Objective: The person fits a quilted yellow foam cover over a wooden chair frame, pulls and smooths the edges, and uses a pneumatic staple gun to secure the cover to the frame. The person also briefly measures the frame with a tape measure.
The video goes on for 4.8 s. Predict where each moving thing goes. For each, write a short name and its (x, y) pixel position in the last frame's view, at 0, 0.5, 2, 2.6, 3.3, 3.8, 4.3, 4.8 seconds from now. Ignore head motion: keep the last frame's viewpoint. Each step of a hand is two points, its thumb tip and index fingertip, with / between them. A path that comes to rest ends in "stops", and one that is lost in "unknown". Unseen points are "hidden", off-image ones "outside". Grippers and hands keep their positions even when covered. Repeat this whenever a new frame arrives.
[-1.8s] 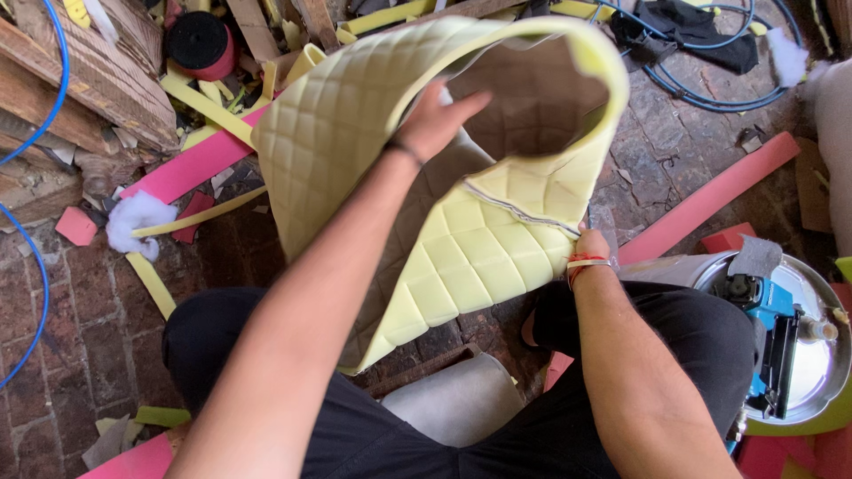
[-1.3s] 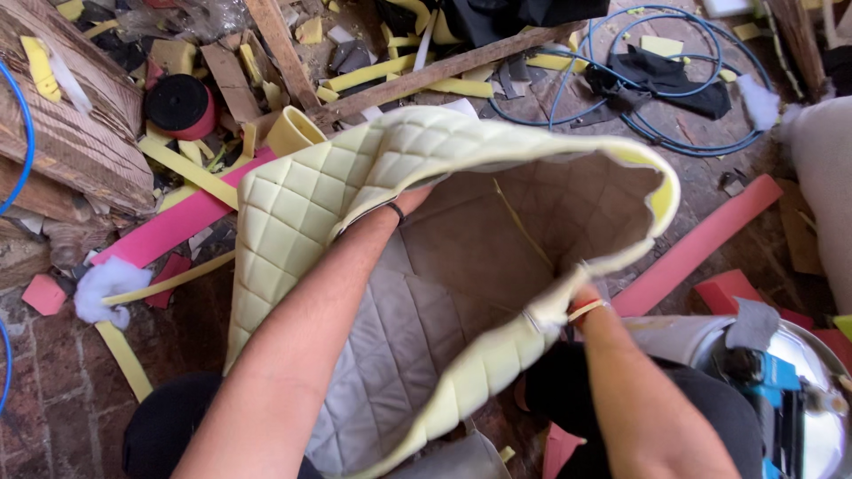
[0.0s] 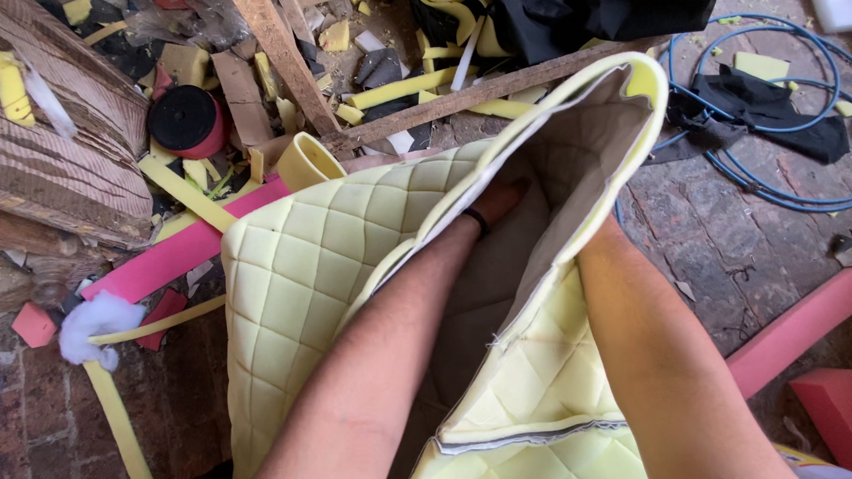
quilted yellow foam cover: (433, 293) (428, 315) (478, 327) (460, 394) (439, 404) (451, 380) (430, 384) (432, 372)
left hand: (539, 176)/(520, 148) (490, 310)/(480, 252) outside outside outside outside outside/(270, 469) (204, 441)/(249, 396)
right hand: (550, 128)/(531, 113) (618, 312)/(586, 322) (572, 373)/(572, 359) (418, 452)/(421, 402) (436, 455)/(428, 435) (743, 356)/(820, 320) (757, 315)/(758, 293) (749, 271)/(760, 253)

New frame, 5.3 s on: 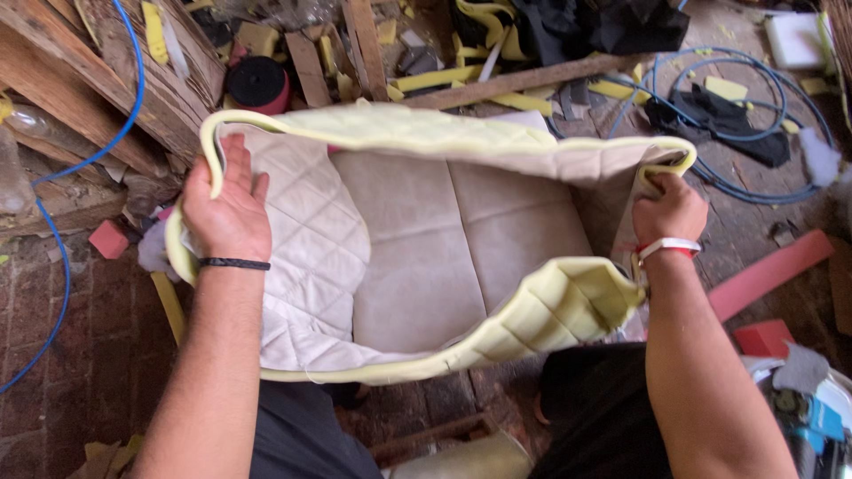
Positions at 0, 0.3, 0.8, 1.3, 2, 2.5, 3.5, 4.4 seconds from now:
quilted yellow foam cover: (426, 239) (427, 233) (480, 192) (436, 203) (445, 210) (441, 215) (446, 215) (496, 194)
left hand: (204, 160)/(229, 137) (201, 162)/(215, 139) (317, 179)/(334, 164) (248, 167)/(263, 157) (271, 154)/(294, 156) (275, 145)/(293, 144) (269, 138)/(289, 137) (367, 155)/(359, 150)
right hand: (650, 193)/(655, 173) (523, 219)/(525, 208) (528, 97)/(536, 97) (342, 167)/(347, 153) (333, 168)/(341, 152) (313, 262)/(309, 242) (356, 189)/(346, 166) (520, 86)/(529, 106)

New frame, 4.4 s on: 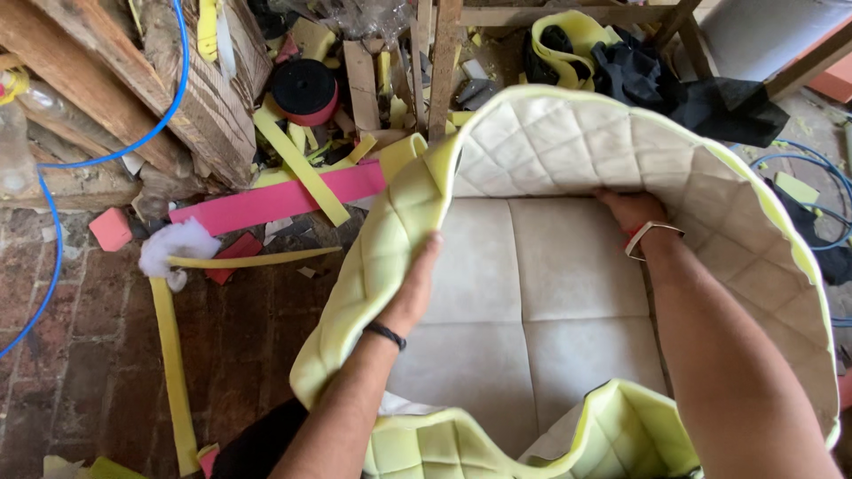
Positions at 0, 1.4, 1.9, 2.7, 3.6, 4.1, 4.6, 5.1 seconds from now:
quilted yellow foam cover: (559, 286) (499, 341) (514, 356) (509, 295) (495, 320) (503, 294) stops
wooden chair frame with grey padded seat: (522, 319) (522, 319) (522, 319) (522, 319) (516, 315) outside outside outside
left hand: (432, 232)/(417, 212) outside (349, 430)/(331, 416) (341, 391)/(363, 381) (354, 350)/(377, 344) (322, 360)/(357, 351) (332, 340)/(357, 319) (328, 336)/(356, 314)
right hand: (603, 165)/(600, 181) (691, 425)/(682, 424) (733, 407)/(669, 383) (677, 357)/(636, 353) (647, 360)/(617, 359) (660, 384)/(625, 379) (691, 415)/(659, 392) (708, 393)/(684, 368)

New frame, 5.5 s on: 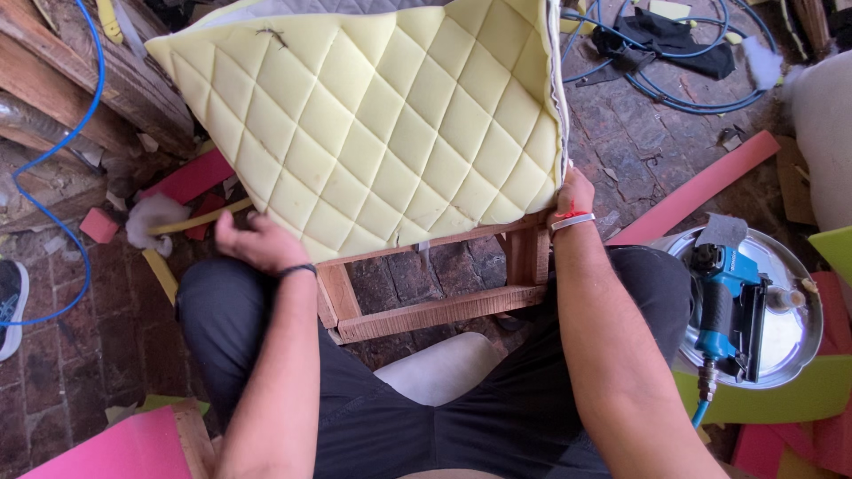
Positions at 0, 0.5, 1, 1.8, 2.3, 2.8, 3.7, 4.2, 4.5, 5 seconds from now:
quilted yellow foam cover: (379, 126) (388, 114) (381, 112) (368, 102) (364, 90) (353, 104) (359, 105) stops
wooden chair frame with grey padded seat: (426, 259) (454, 245) stops
blue pneumatic staple gun: (726, 299) (726, 299) (726, 299) (726, 299) (726, 299) (726, 299) (714, 296) (687, 244) (577, 221) (572, 228)
left hand: (246, 217)/(221, 210) (486, 197)/(483, 187) (492, 187)/(500, 184) (508, 160)/(537, 120) (554, 46)/(548, 21) (530, 182)/(536, 97) (523, 194)/(554, 91) (519, 188)/(555, 89) (523, 184)/(560, 88) (521, 172)/(568, 84)
right hand: (562, 150)/(554, 146) (566, 161)/(568, 161) (555, 171)/(562, 170) (548, 186)/(551, 186) (540, 193)/(548, 188) (537, 193)/(544, 191) (678, 320)/(732, 309) (644, 270)/(649, 251) (557, 226)/(561, 232) (549, 240)/(555, 243)

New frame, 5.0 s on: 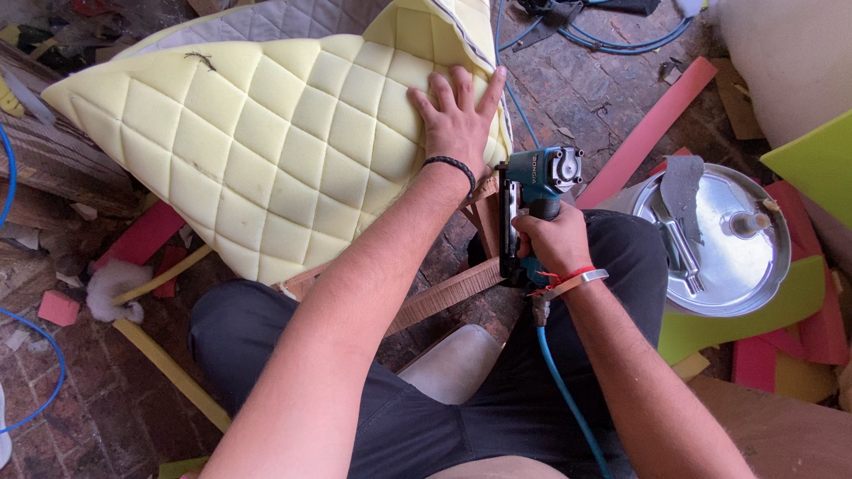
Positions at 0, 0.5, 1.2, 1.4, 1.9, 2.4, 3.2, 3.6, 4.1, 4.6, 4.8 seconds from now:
quilted yellow foam cover: (300, 133) (310, 123) (314, 59) (299, 67) (246, 123) (239, 124) (237, 129) (236, 121) (232, 122) (237, 125) (240, 124)
wooden chair frame with grey padded seat: (426, 253) (426, 253) (377, 192) (380, 181) (353, 179) (345, 188) stops
blue pneumatic staple gun: (535, 206) (531, 212) (414, 229) (439, 197) (435, 171) (434, 179) (389, 203) (204, 241) (196, 242) (384, 166) (390, 163)
left hand: (475, 158)/(499, 61) (445, 192)/(457, 109) (309, 210)/(286, 210) (321, 214)/(289, 209) (307, 229)/(276, 225) (266, 215)/(244, 198) (250, 212)/(248, 202) (246, 215)/(248, 202) (243, 216)/(248, 202) (330, 170)/(298, 134) (323, 147)/(312, 140)
right hand: (517, 221)/(523, 223) (511, 213)/(515, 213) (416, 234)/(426, 225) (446, 200)/(453, 197) (453, 178)/(466, 179) (456, 188)/(468, 189) (421, 212)/(431, 206) (267, 238)/(279, 231) (265, 240)/(276, 238) (410, 180)/(424, 184) (417, 186)/(436, 190)

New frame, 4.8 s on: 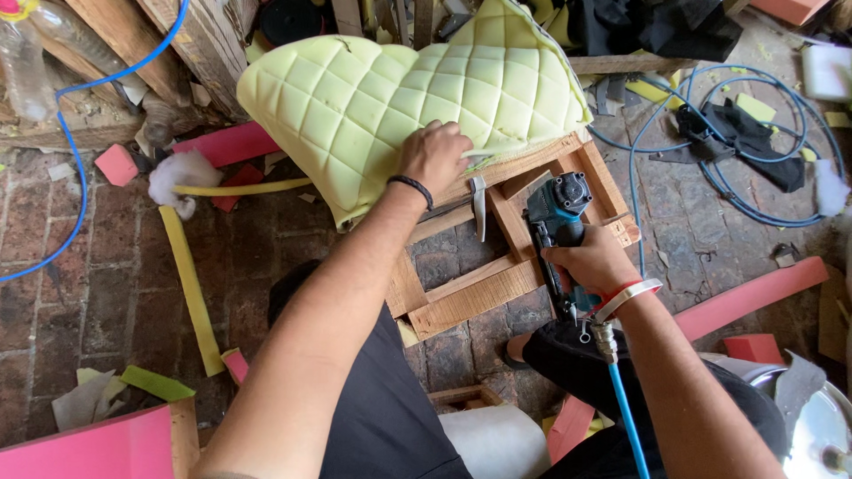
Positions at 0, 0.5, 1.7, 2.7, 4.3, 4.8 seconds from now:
quilted yellow foam cover: (413, 106) (408, 109) (413, 103) (411, 101) (422, 130) (422, 130)
blue pneumatic staple gun: (562, 233) (556, 226) (593, 212) (587, 150) (559, 195) (564, 158)
left hand: (473, 168)/(464, 155) (464, 165)/(466, 168) (519, 173)/(508, 149) (518, 143)/(524, 111) unknown
right hand: (548, 255)/(564, 269) (539, 246)/(556, 253) (579, 226)/(588, 235) (570, 167)/(579, 171) (553, 164)/(551, 181) (554, 166)/(564, 174)

